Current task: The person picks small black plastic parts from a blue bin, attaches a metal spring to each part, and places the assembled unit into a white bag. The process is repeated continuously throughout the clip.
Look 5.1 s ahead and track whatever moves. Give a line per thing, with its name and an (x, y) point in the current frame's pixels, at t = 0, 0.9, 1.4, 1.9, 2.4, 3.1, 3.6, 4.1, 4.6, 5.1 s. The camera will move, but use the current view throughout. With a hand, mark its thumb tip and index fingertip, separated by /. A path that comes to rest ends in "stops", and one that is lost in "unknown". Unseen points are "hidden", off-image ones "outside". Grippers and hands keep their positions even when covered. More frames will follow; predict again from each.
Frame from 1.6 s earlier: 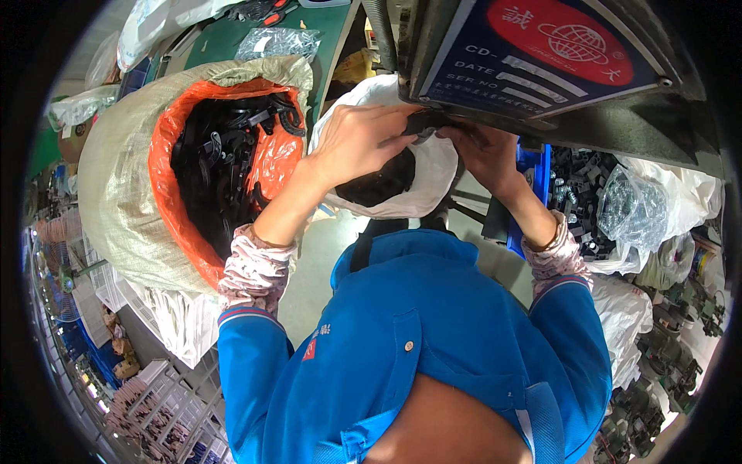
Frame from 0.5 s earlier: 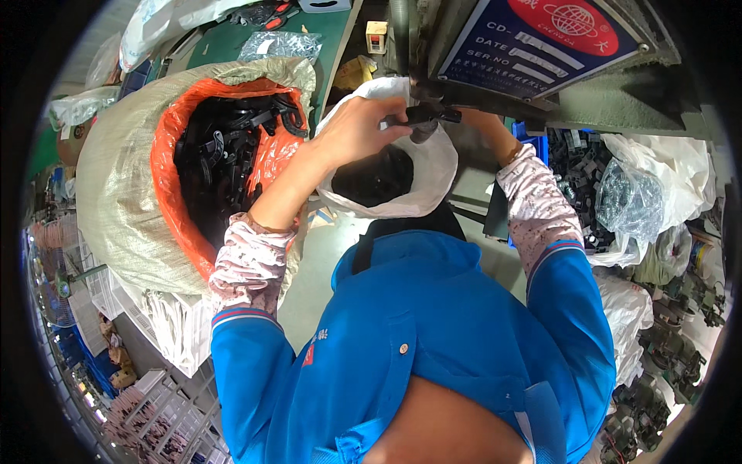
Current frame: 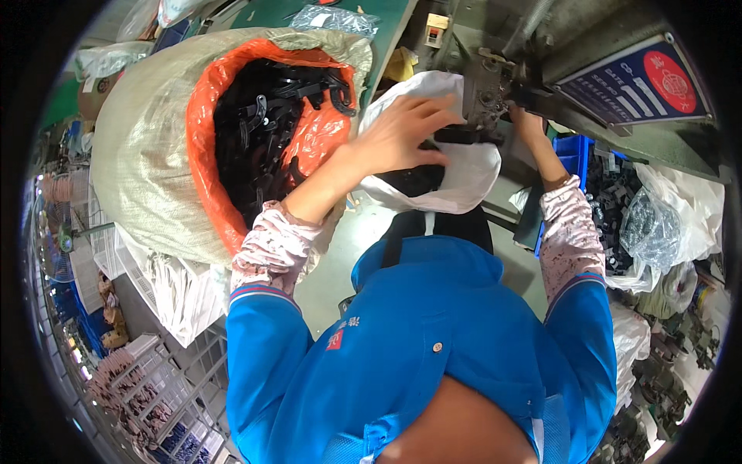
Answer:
curved black plastic lever: hidden (247, 87) (448, 156) (593, 187) (580, 182) (592, 205) (588, 197) (575, 195) (521, 171) (493, 174)
small black plastic block: hidden hidden hidden (608, 209) (591, 211) (593, 223) (585, 225) (590, 209) (549, 180) (534, 174)
small metal spring: hidden hidden hidden hidden (599, 222) (597, 224) (594, 219) (597, 204) (546, 166) (520, 174)
left hand: (445, 150)/(453, 121) (259, 83)/(245, 76) (471, 167)/(464, 162) (608, 202)/(603, 190) (594, 199)/(593, 194) (596, 225)/(594, 219) (596, 216)/(591, 214) (584, 220)/(587, 200) (550, 178)/(542, 162) (515, 180)/(511, 176)
right hand: (509, 99)/(510, 88) (494, 105)/(491, 111) (593, 195)/(596, 180) (602, 216)/(612, 204) (602, 228)/(603, 223) (605, 224)/(600, 224) (598, 223)/(596, 216) (602, 213)/(608, 199) (561, 189)/(553, 167) (544, 185)/(539, 166)

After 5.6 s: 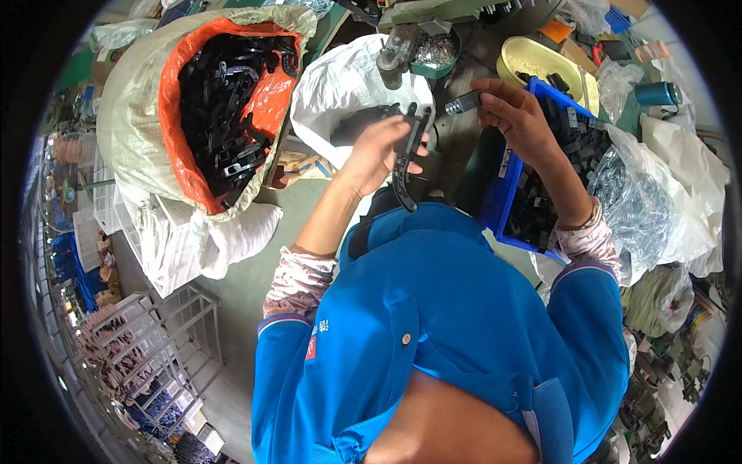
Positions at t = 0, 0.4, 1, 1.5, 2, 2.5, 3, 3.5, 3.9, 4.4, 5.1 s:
curved black plastic lever: (406, 157) (418, 158) (442, 138) (445, 126) (428, 126) (462, 92) (415, 90) (401, 84) (385, 62) (393, 65) (384, 56)
small black plastic block: (466, 102) (455, 110) (462, 119) (466, 112) (432, 115) hidden hidden hidden hidden hidden hidden
small metal spring: (452, 108) (443, 124) hidden hidden hidden hidden hidden hidden hidden hidden hidden
small black plastic clip: hidden hidden hidden hidden hidden (514, 78) (474, 98) (438, 76) (414, 64) (422, 69) (413, 57)
left hand: (404, 123)/(422, 122) (429, 150)/(438, 129) (453, 142)/(454, 125) (462, 126)/(449, 127) (428, 128)/(416, 136) (464, 78)/(462, 87) (415, 103)/(403, 104) (390, 101)/(382, 98) (367, 78)/(375, 53) (378, 71)/(372, 61) (370, 68)/(369, 57)
right hand: (488, 96)/(472, 88) (470, 105)/(463, 101) (475, 119)/(472, 113) (508, 98)/(497, 93) (546, 81)/(549, 79) (526, 79)/(515, 70) (478, 92)/(476, 86) (436, 87)/(427, 67) (404, 76)/(405, 56) (417, 78)/(421, 58) (449, 59)/(446, 46)

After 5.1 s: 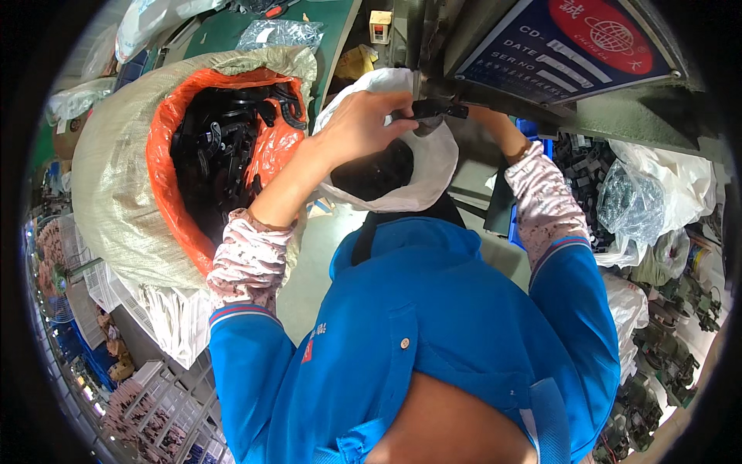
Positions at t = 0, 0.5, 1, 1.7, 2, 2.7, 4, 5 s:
curved black plastic lever: hidden hidden hidden (255, 186) (271, 182) (424, 177) (509, 181) (549, 174)
small black plastic block: hidden hidden hidden hidden hidden hidden (531, 186) (558, 197)
left hand: (413, 125)/(407, 112) (416, 143)/(413, 125) (283, 201)/(286, 184) (262, 189)/(257, 178) (271, 167)/(266, 168) (446, 177)/(443, 168) (532, 186)/(529, 167) (567, 189)/(566, 179)
right hand: (456, 87)/(452, 75) (470, 88)/(471, 79) (474, 79)/(473, 76) (447, 80)/(453, 73) (455, 93)/(448, 90) (481, 144)/(482, 135) (554, 184)/(553, 180) (584, 195)/(577, 190)

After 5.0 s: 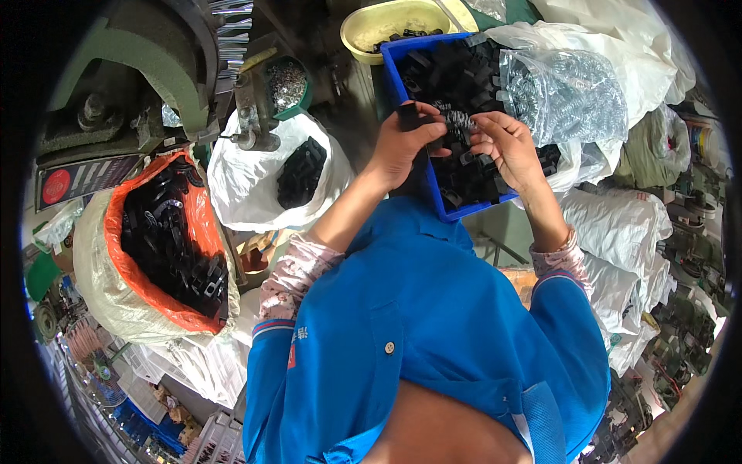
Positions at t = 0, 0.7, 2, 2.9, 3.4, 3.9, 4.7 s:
curved black plastic lever: (409, 118) (440, 113) (359, 126) (290, 166) (325, 196) (330, 199) (327, 163)
small black plastic block: (436, 138) (459, 128) (388, 133) (334, 138) (339, 118) (330, 142) (339, 138)
small metal spring: (466, 124) (478, 131) hidden (325, 148) (331, 132) (329, 159) hidden
left hand: (440, 124)/(440, 112) (466, 125)/(462, 109) (387, 124)/(388, 118) (312, 153)/(317, 147) (335, 180)/(329, 156) (336, 185)/(330, 159) (345, 155)/(328, 158)
right hand: (483, 119)/(473, 118) (495, 133)/(487, 126) (396, 145)/(387, 101) (344, 128)/(336, 123) (348, 102)/(336, 102) (334, 127)/(328, 122) (359, 136)/(345, 133)

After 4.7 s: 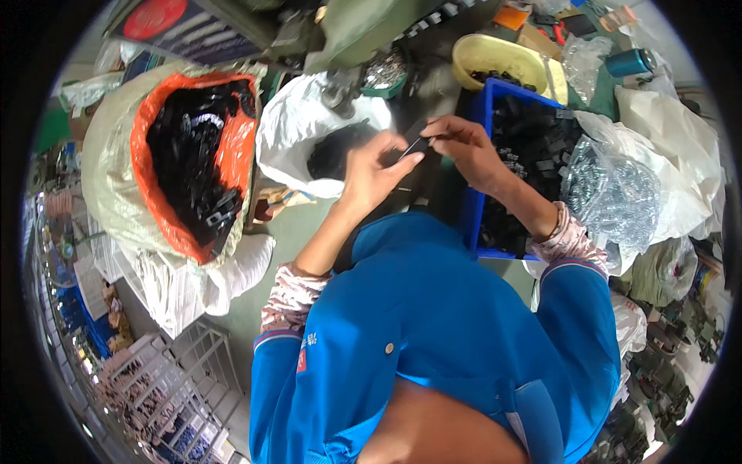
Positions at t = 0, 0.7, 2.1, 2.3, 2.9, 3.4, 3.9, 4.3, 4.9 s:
curved black plastic lever: (394, 155) (375, 150) (328, 92) (329, 91) (329, 93) (324, 90) hidden hidden hidden
small black plastic block: (417, 139) (387, 137) hidden hidden hidden hidden hidden hidden hidden
curved black plastic lever: hidden hidden hidden hidden hidden hidden (244, 96) (215, 99) (318, 156)
left hand: (414, 157)/(398, 151) (388, 157)/(374, 166) (314, 112)/(308, 103) (318, 106)/(311, 95) (315, 111)/(312, 98) (314, 109)/(312, 97) (240, 99)/(235, 90) (217, 93)/(209, 90) (277, 157)/(287, 155)
right hand: (436, 147)/(425, 138) (502, 67)/(505, 63) (351, 102)/(348, 83) (352, 96)/(352, 81) (382, 77)/(381, 75) (402, 73)/(401, 66) (372, 87)/(371, 87) (365, 86)/(366, 85) (342, 165)/(343, 141)

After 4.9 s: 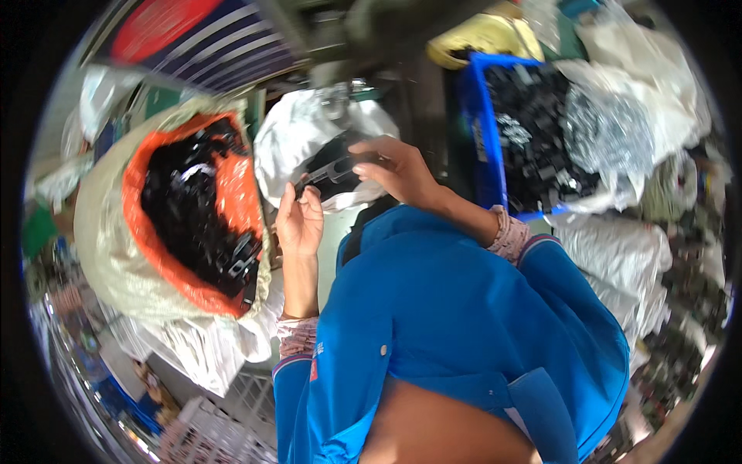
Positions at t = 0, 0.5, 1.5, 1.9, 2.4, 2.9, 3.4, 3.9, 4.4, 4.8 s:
curved black plastic lever: (330, 173) (427, 159) (461, 154) (446, 149) (450, 141) (455, 142) (380, 146) (352, 159) (357, 155) (367, 169)
small black plastic block: hidden (512, 154) (476, 164) (469, 164) (468, 157) (479, 151) (418, 141) (395, 141) (400, 139) (400, 137)
small metal spring: hidden hidden hidden hidden (522, 144) (480, 140) (403, 135) (382, 147) stops
left hand: (286, 185)/(296, 181) (447, 179)/(439, 170) (481, 173)/(476, 150) (469, 160)/(463, 143) (470, 164)/(467, 144) (477, 163)/(470, 143) (412, 145)/(398, 135) (378, 154)/(376, 153) (382, 151)/(382, 149) (374, 152)/(378, 148)
right hand: (361, 174)/(355, 151) (510, 153)/(513, 142) (514, 151)/(510, 148) (508, 140)/(505, 140) (528, 145)/(529, 141) (493, 151)/(490, 142) (433, 138)/(419, 130) (407, 142)/(391, 132) (407, 126)/(399, 126) (412, 130)/(396, 124)

